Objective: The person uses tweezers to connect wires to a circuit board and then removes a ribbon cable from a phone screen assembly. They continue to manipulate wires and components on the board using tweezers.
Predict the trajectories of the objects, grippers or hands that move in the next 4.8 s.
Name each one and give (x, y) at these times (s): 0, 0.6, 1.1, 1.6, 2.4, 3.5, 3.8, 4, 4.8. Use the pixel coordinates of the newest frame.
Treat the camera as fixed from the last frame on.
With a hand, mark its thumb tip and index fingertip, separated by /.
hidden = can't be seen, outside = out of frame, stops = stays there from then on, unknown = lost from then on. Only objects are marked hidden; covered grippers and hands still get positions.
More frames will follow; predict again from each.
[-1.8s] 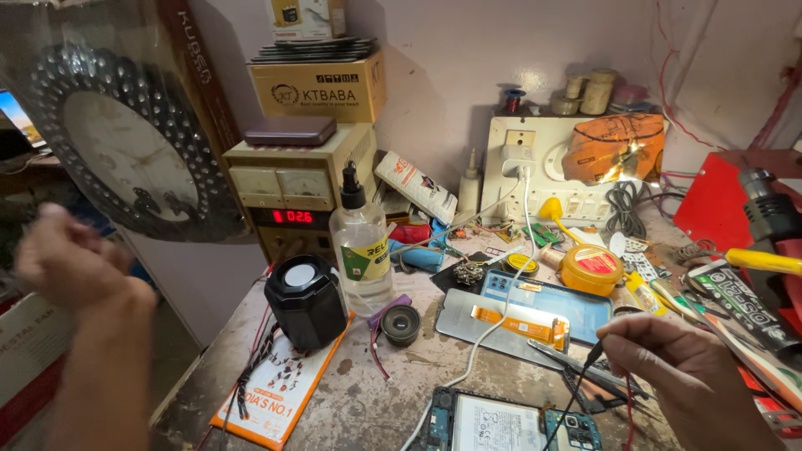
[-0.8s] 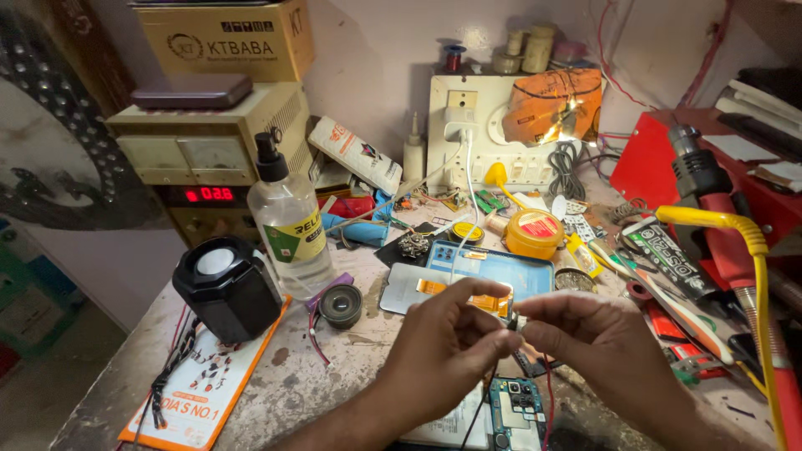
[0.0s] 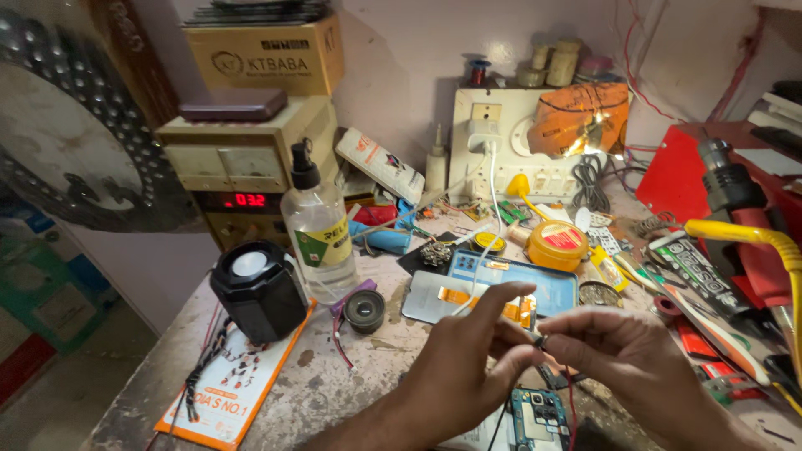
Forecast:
black probe wire: (500, 420) (498, 333) (501, 321) (497, 317) (502, 316) (500, 326) (498, 325) (500, 332) (508, 366)
red probe wire: (573, 407) (526, 408) (510, 402) (484, 414) (479, 416) (474, 424) (478, 434) (491, 429) (547, 420)
black metal tweezers: hidden (565, 329) (601, 308) (644, 283) (638, 278) (591, 298) (604, 291) (610, 287) (620, 271)
left hand: (529, 353)/(525, 293) (547, 348)/(538, 333) (529, 323)/(534, 324) (530, 314)/(533, 326) (529, 313)/(535, 323) (535, 327)/(526, 334) (526, 322)/(519, 331) (487, 308)/(494, 313) (512, 374)/(520, 363)
right hand: (558, 346)/(547, 331) (554, 327)/(550, 324) (589, 305)/(580, 283) (594, 306)/(580, 290) (589, 325)/(579, 308) (556, 338)/(561, 319) (556, 331)/(562, 323) (565, 340)/(572, 330) (600, 353)/(606, 338)

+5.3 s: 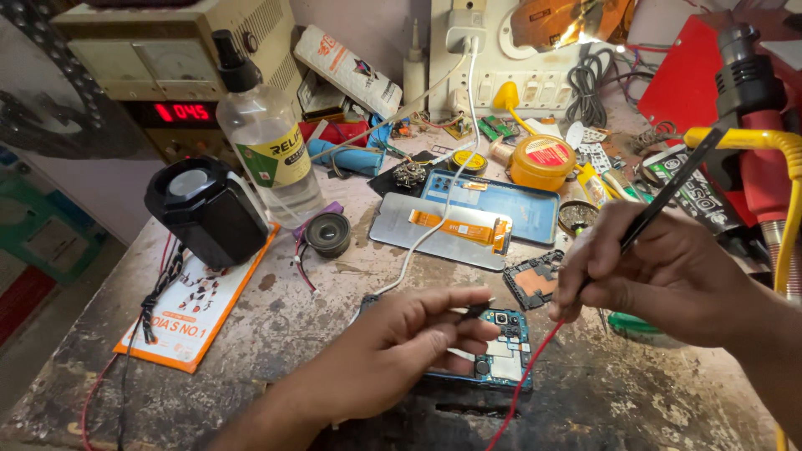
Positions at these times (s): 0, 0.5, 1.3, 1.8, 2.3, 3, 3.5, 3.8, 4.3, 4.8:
black probe wire: (471, 313) (425, 357) (468, 413) (449, 395) (448, 384) (440, 387) (422, 375) (443, 400) (471, 407) (472, 403)
red probe wire: (524, 378) (500, 376) (490, 393) (483, 340) (486, 328) (489, 311) (475, 383) (498, 388) (483, 379) (483, 377)
black metal tweezers: (645, 215) (596, 230) (555, 250) (580, 238) (577, 242) (596, 246) (551, 259) (579, 262) (544, 265) (538, 268)
left hand: (453, 332)/(490, 296) (471, 332)/(475, 321) (481, 369)/(477, 349) (455, 318)/(461, 310) (487, 316)/(482, 310) (467, 324)/(469, 301) (458, 353)/(454, 341) (461, 346)/(456, 333) (482, 360)/(466, 348) (477, 365)/(465, 353)
right hand: (592, 293)/(602, 276) (552, 300)/(553, 285) (520, 301)/(524, 289) (530, 284)/(536, 268) (524, 288)/(530, 263) (532, 288)/(538, 273) (515, 302)/(517, 290) (536, 327)/(544, 316) (508, 312)/(511, 303) (502, 315)/(507, 306)

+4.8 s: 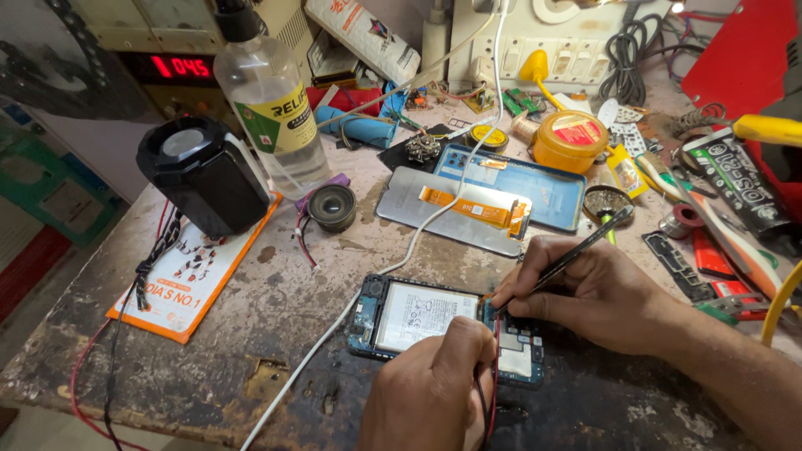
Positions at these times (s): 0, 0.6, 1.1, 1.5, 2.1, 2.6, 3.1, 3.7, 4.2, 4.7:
red probe wire: (495, 373) (497, 368) (497, 345) (496, 339) (496, 330) (495, 322) stops
left hand: (490, 363)/(478, 349) (482, 362)/(477, 351) (490, 349)/(483, 346) (496, 350)/(491, 345) (485, 337)/(479, 349) (489, 342)/(482, 350) (488, 342)/(480, 347) (488, 338)/(481, 346) (483, 327)/(478, 340) (482, 339)/(479, 348)
right hand: (519, 308)/(525, 300) (519, 309)/(525, 300) (518, 310)/(520, 301) (514, 307)/(518, 302) (513, 308)/(515, 303) (513, 305)/(518, 299) (510, 303)/(517, 298) (509, 306)/(512, 300) stops

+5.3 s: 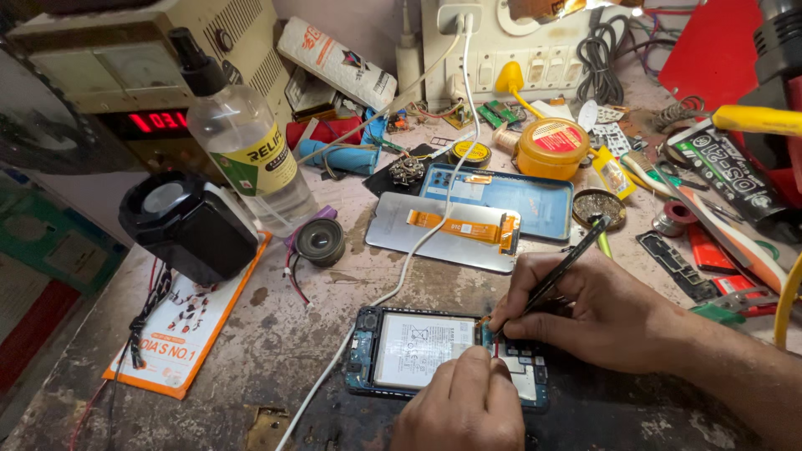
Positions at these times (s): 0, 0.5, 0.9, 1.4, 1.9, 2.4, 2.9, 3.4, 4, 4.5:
left hand: (493, 373)/(486, 373) (491, 372)/(484, 372) (483, 369)/(478, 382) (486, 364)/(478, 373) (487, 355)/(482, 363) (483, 370)/(474, 376) stops
right hand: (513, 332)/(514, 322) (509, 331)/(513, 322) (504, 333)/(506, 327) (505, 333)/(500, 325) stops

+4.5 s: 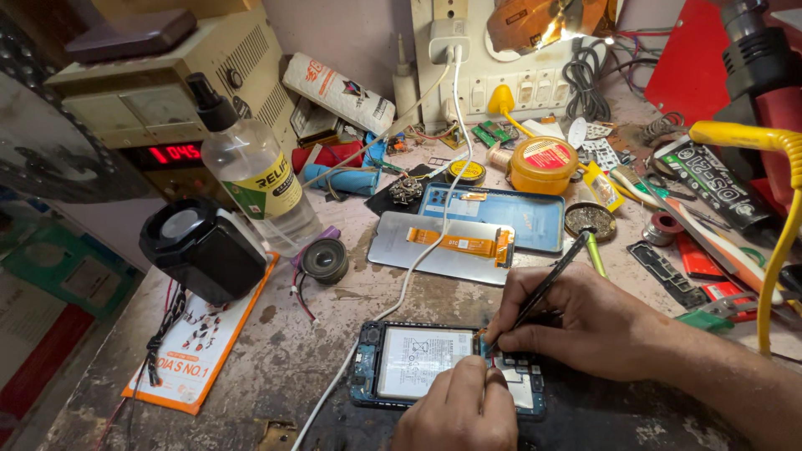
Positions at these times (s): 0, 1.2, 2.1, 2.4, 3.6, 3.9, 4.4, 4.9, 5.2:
black probe wire: hidden hidden hidden (421, 343) (335, 312) (334, 306) (384, 318) (388, 319) (383, 308)
red probe wire: (493, 361) (493, 360) (493, 377) (507, 382) (380, 354) (347, 364) (366, 373) (367, 386) (369, 384)
black metal tweezers: (540, 289) (539, 293) (559, 271) (575, 249) (675, 162) (645, 161) (483, 163) (526, 135) (556, 138)
blue phone back cover: (493, 217) (493, 217) (493, 217) (493, 217) (493, 217) (493, 217) (485, 212) (515, 199) (519, 220)
left hand: (488, 377)/(481, 392) (488, 382)/(481, 392) (462, 384)/(476, 350) (438, 287)/(456, 281) (400, 218)/(411, 235) (402, 220)/(408, 231) (429, 242)/(444, 255) (421, 235)/(443, 251) (427, 226)/(432, 236)
right hand: (505, 346)/(500, 335) (504, 348)/(500, 337) (512, 325)/(517, 316) (529, 304)/(533, 291) (629, 173)/(615, 162) (602, 197)/(596, 190) (487, 182)/(492, 175) (524, 161)/(526, 154) (529, 181)/(527, 181)

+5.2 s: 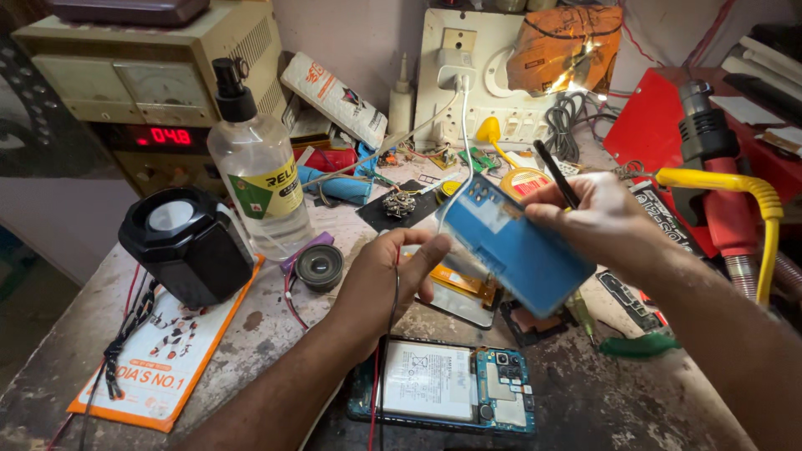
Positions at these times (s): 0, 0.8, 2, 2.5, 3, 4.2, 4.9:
black probe wire: (390, 319) (355, 336) (373, 349) (363, 342) (343, 333) (348, 339) (330, 341)
red probe wire: (375, 395) (406, 385) (410, 403) (410, 397) (403, 378) (408, 385) (401, 382)
black metal tweezers: (555, 175) (524, 229) (473, 251) (557, 197) (546, 255) (502, 309) (570, 198)
blue phone back cover: (515, 244) (466, 305) (480, 316) (471, 305) (450, 278) (439, 287) (460, 302)
left hand: (443, 243)/(438, 252) (442, 229)/(459, 259) (427, 235)/(461, 292) (410, 229)/(462, 270) (383, 207)/(440, 242) (390, 223)/(427, 258) (418, 251)/(448, 249)
right hand: (529, 210)/(524, 209) (490, 269)/(479, 268) (468, 273)/(491, 269) (518, 209)/(501, 238) (492, 253)/(497, 231) (484, 312)/(471, 290) (527, 218)/(525, 200)

